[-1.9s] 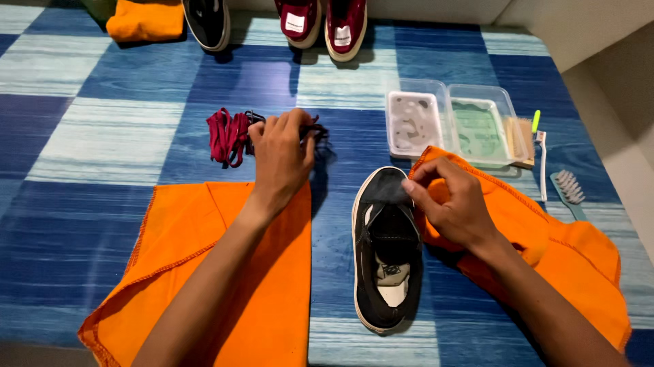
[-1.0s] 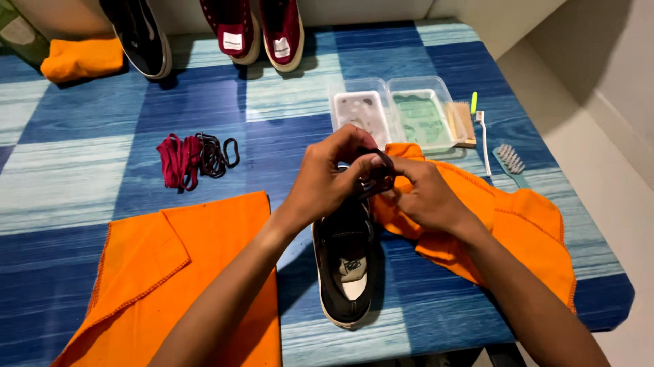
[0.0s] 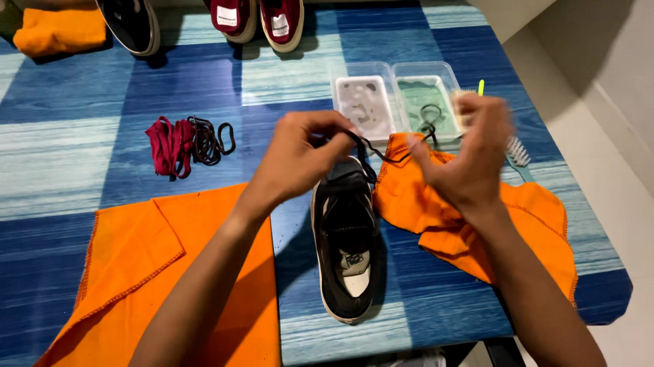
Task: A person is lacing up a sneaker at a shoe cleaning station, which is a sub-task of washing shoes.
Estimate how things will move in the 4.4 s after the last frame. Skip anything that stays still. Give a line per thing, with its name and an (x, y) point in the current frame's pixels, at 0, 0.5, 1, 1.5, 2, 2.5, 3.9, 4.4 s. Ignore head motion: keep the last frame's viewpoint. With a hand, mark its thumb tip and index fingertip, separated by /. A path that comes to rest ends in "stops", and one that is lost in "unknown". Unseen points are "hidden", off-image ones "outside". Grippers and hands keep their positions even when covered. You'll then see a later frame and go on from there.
black shoelace: (388, 159) (393, 135) (389, 163) (374, 150) (379, 153) (378, 151) (385, 159) (382, 159)
left hand: (351, 135)/(362, 142) (371, 157)/(369, 134) (351, 230)/(348, 214) (359, 209)/(346, 203) (353, 205)/(350, 205) (348, 215)/(345, 212) (354, 211)/(350, 207) (358, 208)/(351, 208)
right hand: (412, 135)/(455, 107) (420, 148)/(426, 135) (487, 124)/(470, 109) (383, 173)/(371, 167) (381, 176)/(362, 166) (370, 191)/(372, 193) (369, 193)/(370, 195) (364, 191)/(366, 192)

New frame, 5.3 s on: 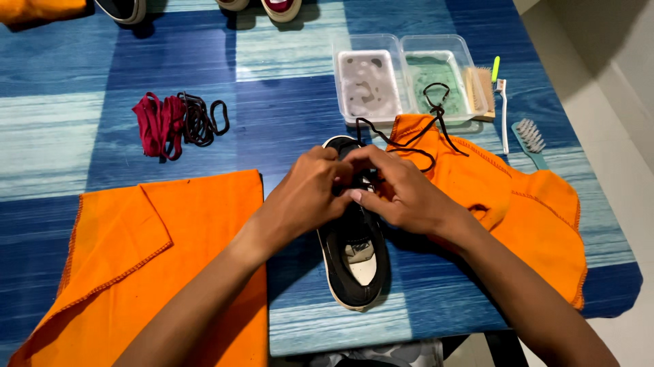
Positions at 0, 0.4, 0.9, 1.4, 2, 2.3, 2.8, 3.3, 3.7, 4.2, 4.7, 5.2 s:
black shoelace: (393, 144) (390, 144) (390, 143) (390, 144) (388, 143) (388, 143) (388, 144) (388, 144) (387, 144) (387, 143) (385, 142) (379, 141)
left hand: (351, 194)/(342, 195) (343, 197)/(326, 199) (325, 198)/(320, 201) (325, 198)/(318, 201) (323, 196)/(317, 202) (324, 195)/(317, 202) (319, 192)/(315, 207) (328, 199)/(328, 197) (321, 187)/(331, 192) (325, 198)/(331, 178) (318, 192)/(327, 183) (322, 173)/(316, 179)
right hand: (351, 195)/(343, 168) (354, 196)/(346, 184) (347, 194)/(352, 192) (343, 196)/(349, 194) (342, 194)/(347, 193) (341, 198)/(349, 196) (342, 194)/(346, 195) (340, 195)/(346, 196) (339, 196)/(342, 196) (338, 189)/(341, 191) (348, 208)/(339, 167) (347, 205)/(339, 169)

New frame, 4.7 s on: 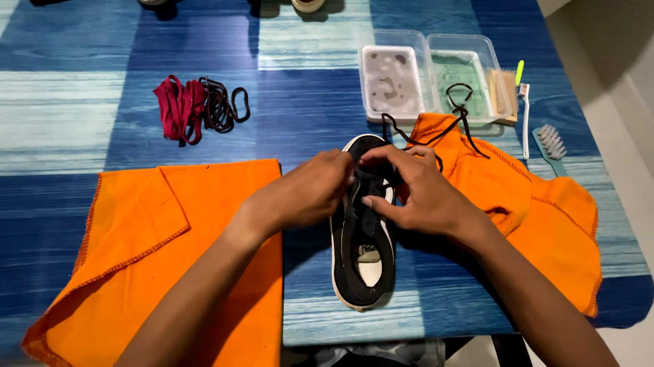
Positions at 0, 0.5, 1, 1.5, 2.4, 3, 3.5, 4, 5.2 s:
black shoelace: (409, 141) (405, 140) (403, 139) (322, 160) (385, 132) (295, 132) (323, 151) (366, 179) (362, 177)
left hand: (338, 187)/(347, 178) (345, 168)/(337, 174) (351, 177)/(341, 186) (226, 89)/(214, 92) (331, 173)/(333, 177) (349, 192)/(344, 188) (262, 108)/(258, 106) (338, 158)/(321, 174) (352, 164)/(336, 178)
right hand: (368, 205)/(362, 163) (367, 202)/(360, 165) (365, 203)/(361, 164) (365, 205)/(366, 165) (371, 204)/(380, 180) (382, 196)/(386, 179) (382, 197)/(391, 178) (410, 162)/(415, 155) (413, 186)/(398, 144)

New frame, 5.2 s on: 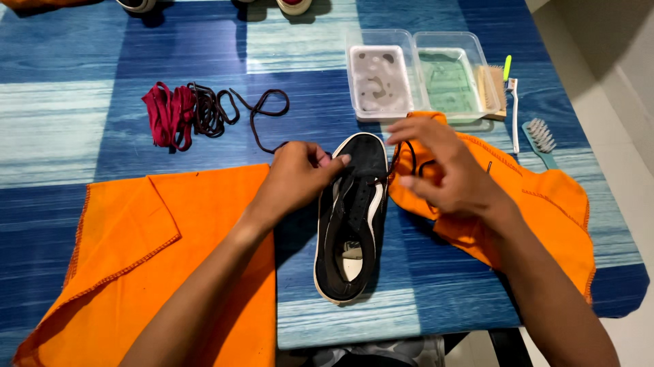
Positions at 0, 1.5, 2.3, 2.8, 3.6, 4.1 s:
black shoelace: (353, 175) (385, 183) (389, 163) (421, 162) (423, 152) (368, 128)
crumpled orange cloth: (509, 199) (509, 199) (509, 199) (506, 214) (513, 195) (518, 201)
left hand: (342, 163)/(328, 177) (334, 130)/(335, 122) (397, 173)/(395, 166) (418, 173)/(421, 171) (413, 175)/(415, 166) (409, 170)/(419, 165)
right hand: (402, 182)/(387, 141) (453, 145)/(458, 150) (401, 158)/(400, 148) (430, 161)/(449, 156) (460, 107)/(456, 131) (436, 142)/(454, 123)

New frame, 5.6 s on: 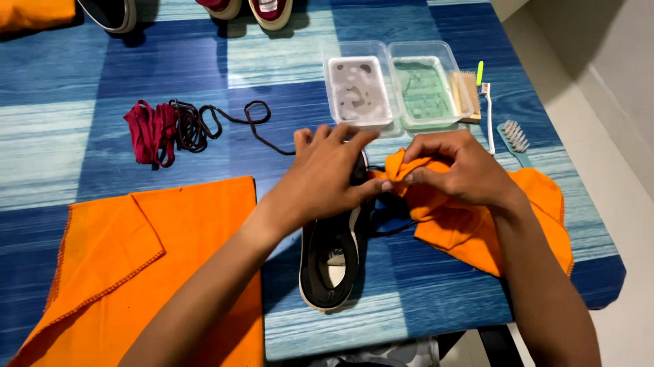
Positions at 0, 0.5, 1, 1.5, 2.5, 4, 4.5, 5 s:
black shoelace: (373, 169) (376, 142) (339, 141) (351, 132) (369, 198) (367, 179) (371, 175) (374, 173)
crumpled orange cloth: (475, 216) (477, 212) (477, 216) (475, 209) (479, 218) (501, 206) stops
left hand: (386, 187)/(378, 136) (350, 137)/(347, 160) (321, 78)/(334, 97) (335, 102)/(330, 136) (348, 114)/(344, 128) (337, 196)/(329, 185) (334, 197)/(326, 190) (329, 205)/(318, 171)
right hand: (404, 180)/(398, 168) (419, 166)/(415, 158) (422, 178)/(425, 178) (436, 169)/(435, 168) (417, 154)/(438, 163) (463, 131)/(466, 137) (455, 126)/(481, 123) (419, 170)/(422, 172)

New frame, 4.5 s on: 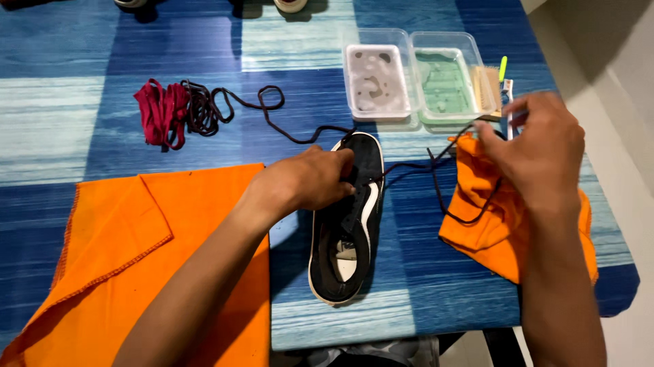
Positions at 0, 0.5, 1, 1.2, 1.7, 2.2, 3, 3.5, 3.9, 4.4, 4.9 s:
black sneaker with white stripe: (346, 218) (348, 218) (348, 218) (355, 217) (369, 220) stops
black shoelace: (388, 169) (393, 168) (393, 172) (367, 178) (365, 182) (360, 183) (340, 177) (342, 131) (341, 184) (340, 131) (340, 187)
left hand: (350, 190)/(341, 182) (345, 198)/(333, 163) (338, 189)/(327, 203) (351, 186)/(347, 198) (355, 191)/(357, 198) (353, 178)/(359, 199) (291, 151)/(287, 156) (345, 192)/(346, 185) (263, 165)/(254, 158) (351, 198)/(350, 194) (263, 169)/(258, 171)
right hand: (478, 123)/(506, 121) (436, 167)/(439, 169) (415, 205)/(415, 195) (380, 193)/(375, 191) (373, 189)/(369, 184) (365, 190)/(386, 190) (393, 180)/(367, 154) (402, 161)/(371, 149) (409, 155)/(373, 152) (403, 157)/(370, 153) (383, 169)/(373, 156)

